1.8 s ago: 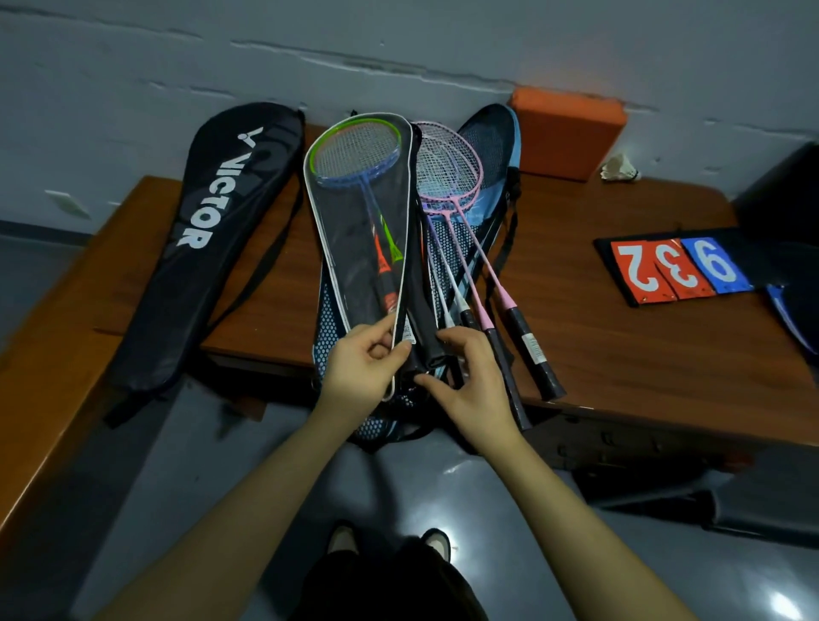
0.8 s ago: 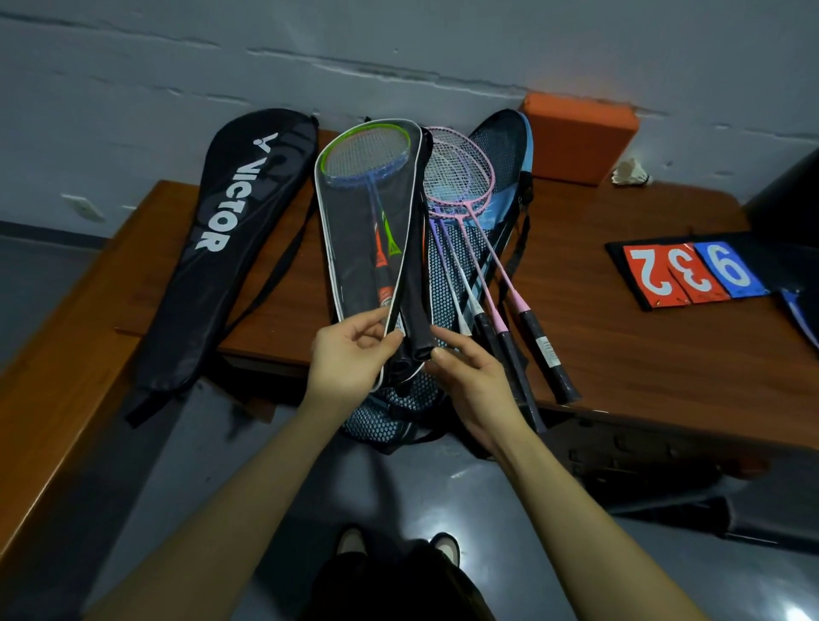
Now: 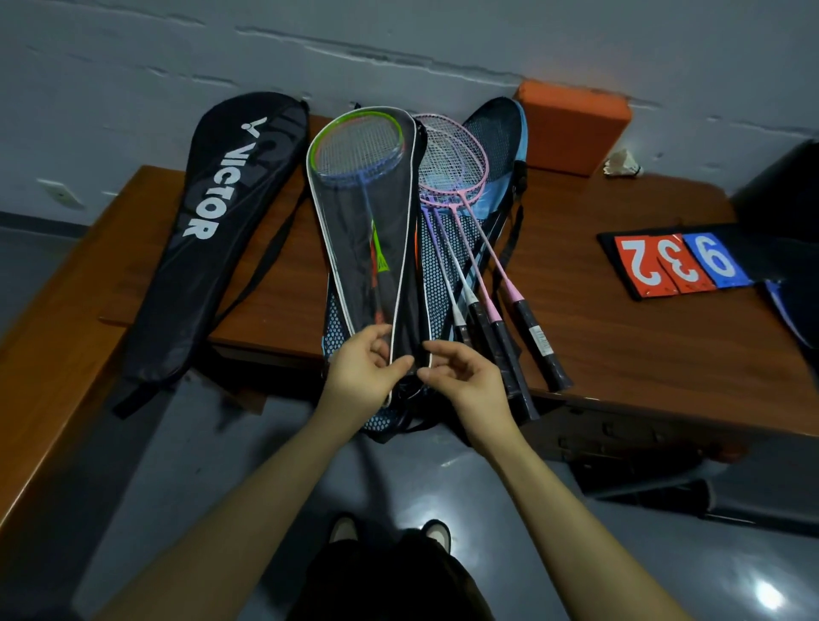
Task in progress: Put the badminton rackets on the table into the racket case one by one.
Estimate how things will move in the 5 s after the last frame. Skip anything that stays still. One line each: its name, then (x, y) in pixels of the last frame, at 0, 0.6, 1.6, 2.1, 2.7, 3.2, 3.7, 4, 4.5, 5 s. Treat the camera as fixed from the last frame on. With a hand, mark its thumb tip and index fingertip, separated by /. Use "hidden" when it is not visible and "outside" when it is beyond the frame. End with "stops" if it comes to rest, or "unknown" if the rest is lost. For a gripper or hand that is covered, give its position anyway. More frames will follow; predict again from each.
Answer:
clear-front racket case with white trim: (367, 243) (371, 243) (378, 236) (361, 205) (361, 203) (351, 201) (354, 210) (357, 217) (368, 231) (375, 236)
pair of green and orange rackets: (371, 224) (373, 237) (381, 236) (364, 209) (362, 211) (361, 209) (359, 216) (363, 224) (372, 236) (377, 241)
left hand: (409, 355)/(394, 326) (418, 350)/(424, 321) (397, 192)/(397, 177) (402, 136)/(385, 127) (371, 144)/(368, 130) (364, 154)/(358, 134) (361, 112)/(373, 102) (367, 122)/(376, 121) (377, 120)/(382, 122) (385, 120)/(391, 120)
right hand: (420, 375)/(422, 346) (447, 360)/(454, 351) (416, 216)/(430, 200) (396, 188)/(399, 168) (392, 147)/(395, 138) (382, 120)/(382, 115) (377, 111)/(377, 117) (380, 122)/(381, 129) (400, 162)/(399, 165) (428, 199)/(426, 208)

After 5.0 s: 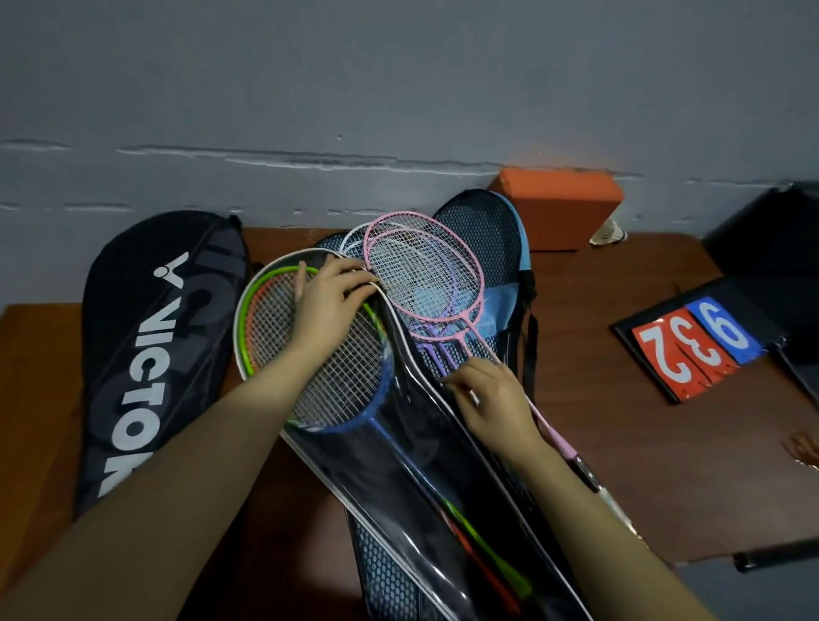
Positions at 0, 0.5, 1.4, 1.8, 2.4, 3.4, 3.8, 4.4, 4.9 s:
clear-front racket case with white trim: (394, 448) (401, 464) (422, 496) (420, 511) (430, 531) (487, 544) (514, 580) (515, 535) (469, 516)
pair of green and orange rackets: (399, 455) (406, 466) (425, 496) (421, 511) (430, 526) (487, 541) (511, 574) (513, 530) (469, 508)
left hand: (370, 277)/(375, 271) (428, 385)/(431, 369) (468, 442)/(475, 415) (470, 460)/(466, 448) (474, 477)/(473, 450) (544, 525)/(533, 499) outside/(625, 602) (625, 557)/(606, 541) (546, 615)/(488, 577)
right hand: (453, 381)/(449, 386) (456, 400)/(447, 392) (509, 477)/(501, 471) (506, 497)/(497, 491) (569, 587)/(559, 575) outside outside outside (617, 572)/(598, 530)

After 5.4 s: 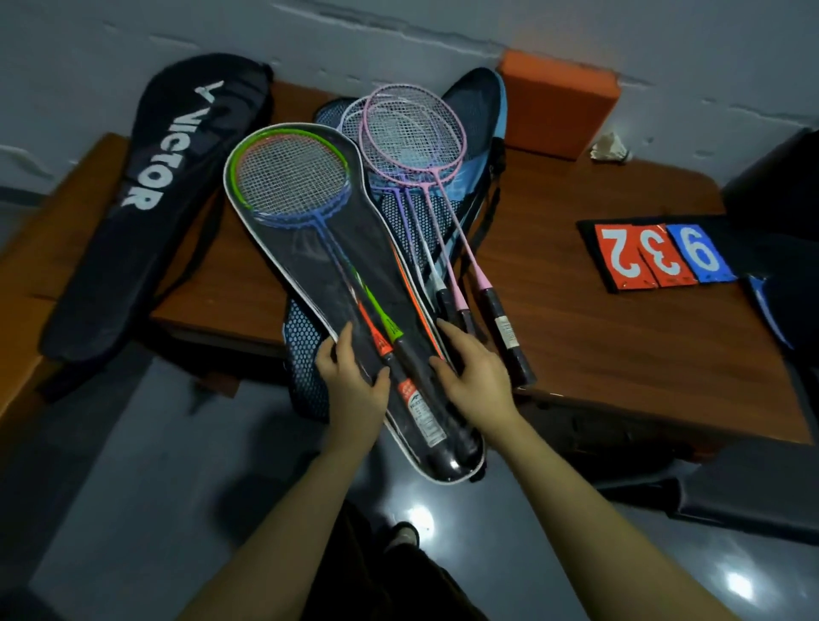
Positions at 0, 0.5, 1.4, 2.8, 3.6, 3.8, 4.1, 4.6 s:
clear-front racket case with white trim: (348, 282) (342, 296) (156, 169) (143, 185) stops
pair of green and orange rackets: (349, 275) (339, 280) (161, 153) (154, 178) stops
blue and black mesh racket case: (305, 339) (305, 339) (305, 339) (305, 339) (305, 339) (305, 339) (338, 226) (302, 202)
left hand: (385, 368)/(352, 323) (343, 359)/(338, 328) (115, 195)/(120, 165) (117, 231)/(126, 217) (262, 213)/(267, 198) (317, 226)/(315, 214) (317, 236)/(310, 216) (271, 180)/(271, 155)
right hand: (432, 357)/(439, 318) (417, 354)/(418, 326) (188, 212)/(192, 193) (139, 222)/(161, 203) (312, 219)/(323, 212) (375, 239)/(386, 232) (364, 243)/(378, 226) (347, 224)/(359, 210)

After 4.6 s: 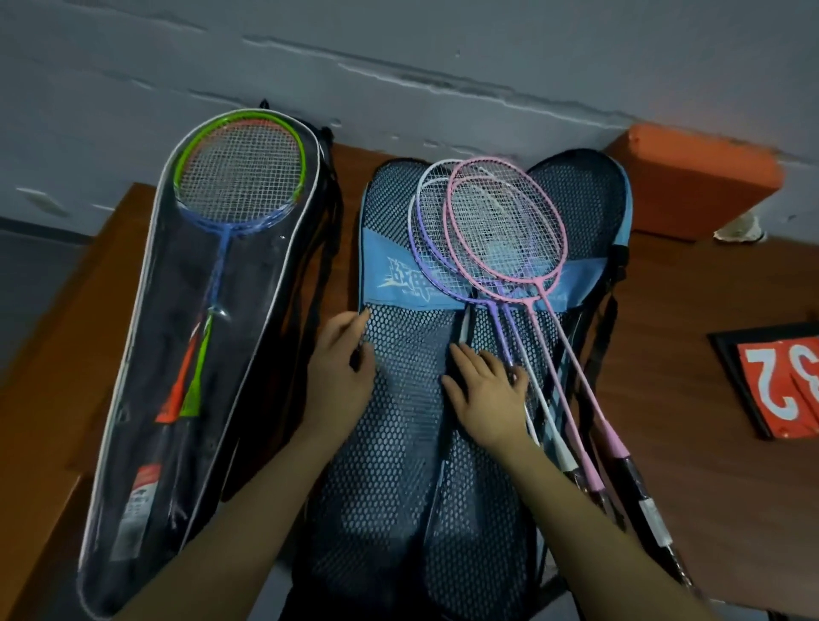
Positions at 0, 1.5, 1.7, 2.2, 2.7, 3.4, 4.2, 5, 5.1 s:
blue and black mesh racket case: (403, 371) (321, 350) (350, 334) (388, 387) (376, 400) (413, 404) (442, 390) (452, 396) (450, 396)
left hand: (364, 341)/(362, 306) (246, 252)/(222, 209) (267, 217)/(249, 172) (347, 309)/(340, 274) (412, 331)/(406, 304) (379, 330)/(398, 297) (423, 322)/(418, 280) (449, 322)/(442, 288) (450, 323)/(443, 289)
right hand: (446, 372)/(454, 341) (388, 247)/(384, 200) (441, 205)/(435, 153) (427, 307)/(434, 281) (420, 369)/(437, 339) (474, 369)/(468, 328) (495, 321)/(490, 289) (575, 381)/(570, 362) (576, 390)/(572, 372)

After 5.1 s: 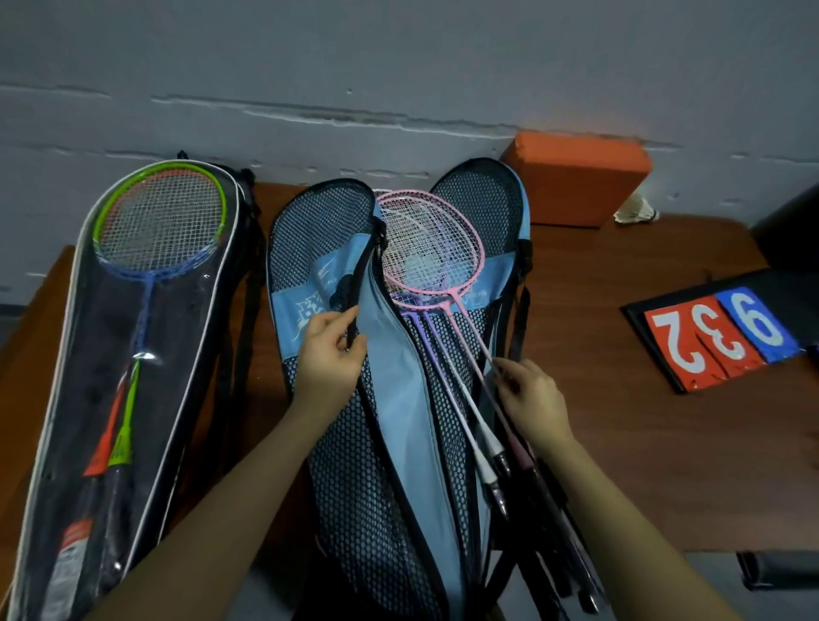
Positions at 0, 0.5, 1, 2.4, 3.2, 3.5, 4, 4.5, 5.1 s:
blue and black mesh racket case: (374, 399) (368, 394) (371, 390) (400, 393) (340, 379) (347, 381) (367, 402) (375, 410) (369, 446)
pair of pink badminton rackets: (476, 343) (469, 347) (478, 340) (461, 401) (374, 335) (387, 343) (412, 388) (429, 416) (398, 420)
left hand: (361, 330)/(351, 300) (358, 336)/(351, 305) (351, 335)/(349, 303) (422, 324)/(409, 278) (315, 356)/(316, 321) (352, 355)/(346, 325) (456, 498)/(436, 452) (460, 559)/(450, 510) (441, 603)/(449, 562)
right hand: (496, 375)/(492, 359) (466, 365)/(478, 334) (480, 353)/(478, 325) (470, 436)/(466, 399) (391, 364)/(380, 341) (395, 372)/(397, 348) (502, 518)/(492, 475) outside/(527, 529) (471, 600)/(481, 537)

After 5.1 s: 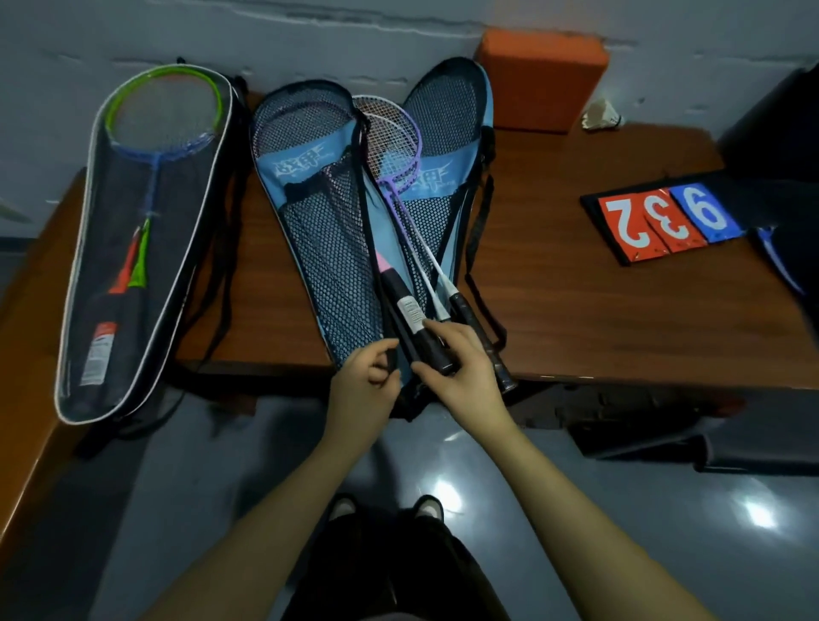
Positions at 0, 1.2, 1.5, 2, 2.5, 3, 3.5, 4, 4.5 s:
blue and black mesh racket case: (335, 243) (303, 250) (300, 254) (315, 249) (367, 252) (364, 240) (349, 212) (339, 193) (339, 183)
pair of pink badminton rackets: (358, 224) (316, 222) (314, 225) (316, 222) (367, 245) (355, 223) (346, 227) (339, 203) (338, 189)
left hand: (393, 372)/(400, 342) (350, 365)/(345, 332) (340, 349)/(334, 318) (374, 357)/(362, 327) (422, 357)/(422, 331) (388, 255)/(385, 232) (340, 160)/(341, 165) (346, 133)/(341, 139) (331, 125)/(330, 112)
right hand: (415, 364)/(426, 322) (361, 379)/(377, 329) (369, 355)/(371, 328) (384, 339)/(382, 304) (459, 320)/(452, 304) (422, 248)/(421, 234) (361, 167)/(377, 158) (354, 153)/(349, 151) (342, 122)/(342, 121)

